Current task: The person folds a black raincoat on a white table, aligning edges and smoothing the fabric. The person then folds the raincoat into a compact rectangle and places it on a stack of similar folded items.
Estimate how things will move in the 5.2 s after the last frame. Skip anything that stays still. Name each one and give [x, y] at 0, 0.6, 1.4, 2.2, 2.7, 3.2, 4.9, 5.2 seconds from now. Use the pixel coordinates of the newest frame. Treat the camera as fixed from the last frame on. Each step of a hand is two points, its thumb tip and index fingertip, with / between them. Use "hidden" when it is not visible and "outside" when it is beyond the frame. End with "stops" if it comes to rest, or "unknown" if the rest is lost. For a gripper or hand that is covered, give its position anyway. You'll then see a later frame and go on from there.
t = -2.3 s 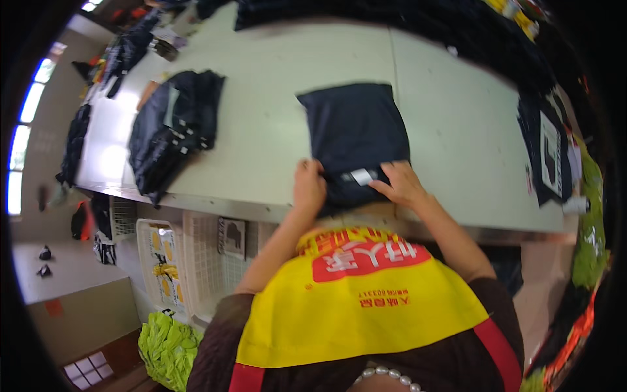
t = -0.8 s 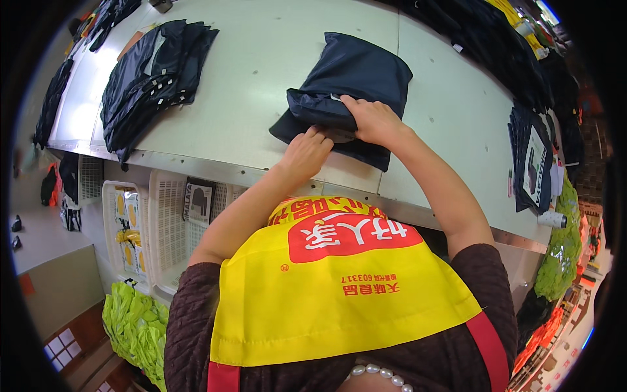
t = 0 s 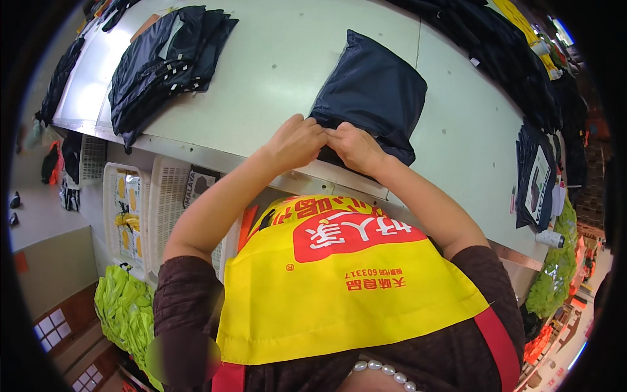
navy raincoat pouch with HIMALAYA label: [368, 101] [363, 109] [361, 120] [365, 115] [365, 113] [367, 113] [378, 120] [381, 123]
left hand: [317, 150]/[317, 142] [380, 167]/[368, 167] [353, 174]/[342, 154] [382, 163]/[381, 158] [382, 156]/[381, 150] [384, 153]/[382, 147] [381, 146]/[381, 115] [352, 112]/[343, 77]
right hand: [334, 145]/[326, 140] [396, 130]/[394, 105] [400, 158]/[392, 147] [399, 139]/[400, 133] [410, 152]/[414, 142] [418, 157]/[420, 165] [427, 142]/[421, 132] [434, 114]/[453, 94]

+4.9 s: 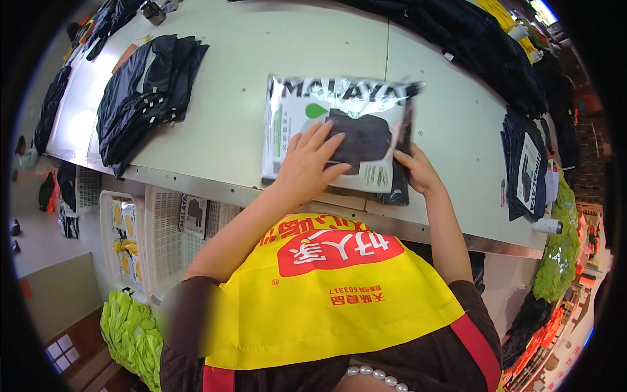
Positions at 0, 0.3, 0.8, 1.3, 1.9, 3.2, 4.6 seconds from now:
navy raincoat pouch with HIMALAYA label: [341, 137] [342, 141] [330, 137] [196, 241] [174, 230] hidden hidden
dark navy hooded raincoat: hidden hidden hidden hidden hidden [422, 273] [382, 234]
left hand: [342, 164]/[340, 133] [312, 133]/[298, 100] [289, 152]/[266, 151] [189, 271]/[191, 266] [190, 264]/[188, 269] [329, 168]/[332, 161] [318, 248]/[317, 212]
right hand: [395, 151]/[390, 142] [398, 122]/[417, 98] [382, 143]/[387, 133] [219, 231]/[212, 194] [196, 211]/[193, 198] [417, 296]/[419, 300] [394, 355]/[407, 329]

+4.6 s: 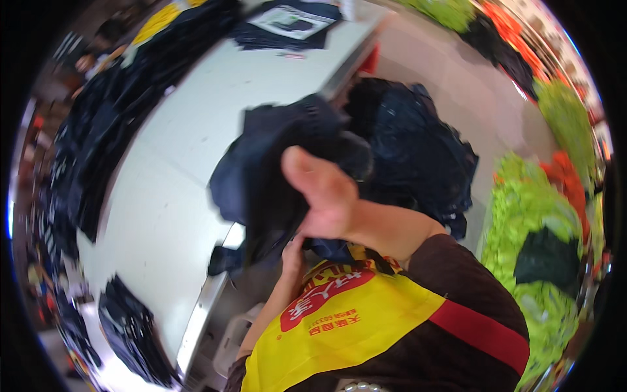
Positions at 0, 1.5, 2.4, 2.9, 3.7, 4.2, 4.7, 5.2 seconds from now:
dark navy hooded raincoat: [284, 171] [171, 321] [211, 194] [196, 190] [193, 212] [188, 210] [212, 205] [200, 205]
left hand: [309, 231]/[289, 221] [209, 367]/[214, 359] [173, 271]/[173, 274] [191, 193]/[182, 193] [187, 209]/[194, 203] [163, 214]/[184, 212] [176, 189]/[157, 184] [175, 243]/[168, 249]
right hand: [277, 178]/[245, 165] [184, 240]/[157, 238] [249, 135]/[241, 114] [189, 146]/[180, 143] [202, 212]/[200, 213] [218, 219]/[222, 219] [221, 141]/[235, 137] [230, 137]/[234, 124]

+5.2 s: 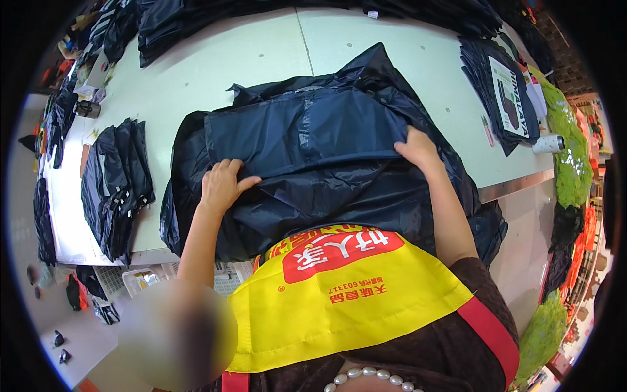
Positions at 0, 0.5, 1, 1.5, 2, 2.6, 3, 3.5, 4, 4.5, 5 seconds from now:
dark navy hooded raincoat: [315, 167] [322, 153] [338, 158] [315, 154] [306, 157] [303, 160] [285, 159] [280, 157] [271, 166] [268, 164] [278, 151]
pink thread snips: [488, 131] [488, 131] [488, 131] [485, 129] [371, 58] [326, 80] [340, 69] [297, 102] [231, 96] [229, 82] [313, 75]
left hand: [255, 177]/[238, 170] [318, 183]/[322, 167] [309, 195]/[317, 171] [303, 88]/[296, 85] [321, 86]/[317, 89] [323, 82]/[319, 85] [208, 93]/[216, 91] [214, 117]/[215, 116] [220, 122]/[219, 120] [216, 120]/[220, 117] [241, 115]/[244, 108]
right hand: [399, 140]/[409, 129] [391, 145]/[387, 124] [428, 125]/[429, 125] [482, 130]/[484, 131] [380, 62]/[369, 66] [334, 85]/[346, 88] [350, 77]/[352, 74] [312, 113]/[311, 105] [240, 100]/[252, 97] [240, 84]/[250, 86] [243, 101]/[246, 99]

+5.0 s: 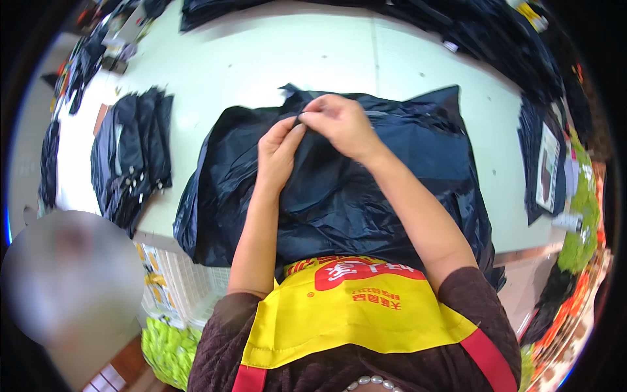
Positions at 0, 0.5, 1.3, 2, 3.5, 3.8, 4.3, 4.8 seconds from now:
dark navy hooded raincoat: [331, 181] [372, 190] [369, 190] [355, 193] [349, 186] [349, 192] stops
pink thread snips: [391, 108] [463, 142] [493, 162] [493, 170] stops
left hand: [298, 127]/[301, 119] [231, 128]/[218, 121] [389, 222]/[396, 195] [364, 210]/[365, 189] [351, 149]/[334, 108] [332, 229]/[350, 198] [338, 166]/[337, 151] [356, 178]/[356, 165]
right hand: [307, 115]/[308, 112] [450, 144]/[450, 149] [480, 163]/[485, 165] [388, 183]/[390, 162] [358, 194]/[362, 161] [360, 193]/[364, 160] [398, 176]/[406, 165] [381, 187]/[383, 170]

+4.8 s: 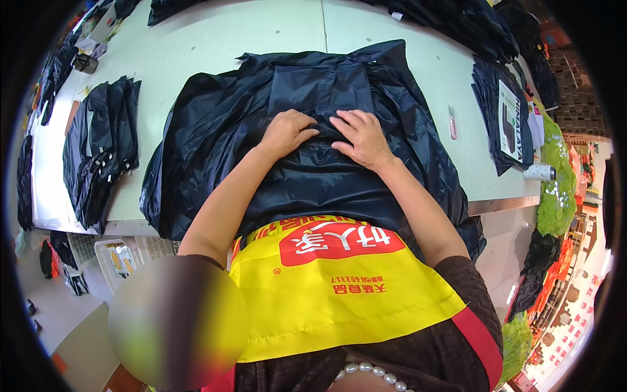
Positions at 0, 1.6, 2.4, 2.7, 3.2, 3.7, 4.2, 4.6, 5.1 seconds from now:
dark navy hooded raincoat: [309, 149] [303, 143] [300, 135] [299, 133] [291, 134] [285, 137] [283, 132] [283, 132] [292, 132]
left hand: [314, 133]/[313, 121] [316, 109]/[312, 102] [324, 88]/[322, 73] [320, 84]/[318, 74] [319, 81]/[323, 69] [321, 79]/[326, 66] [323, 80]/[327, 70] [325, 82]/[329, 70] [330, 74]/[327, 67]
right hand: [339, 137]/[340, 119] [335, 112]/[335, 101] [336, 88]/[335, 84] [333, 83]/[330, 73] [330, 64]/[330, 64] [319, 54]/[322, 48] [304, 46]/[307, 45] [292, 54]/[292, 50] [317, 54]/[313, 46]

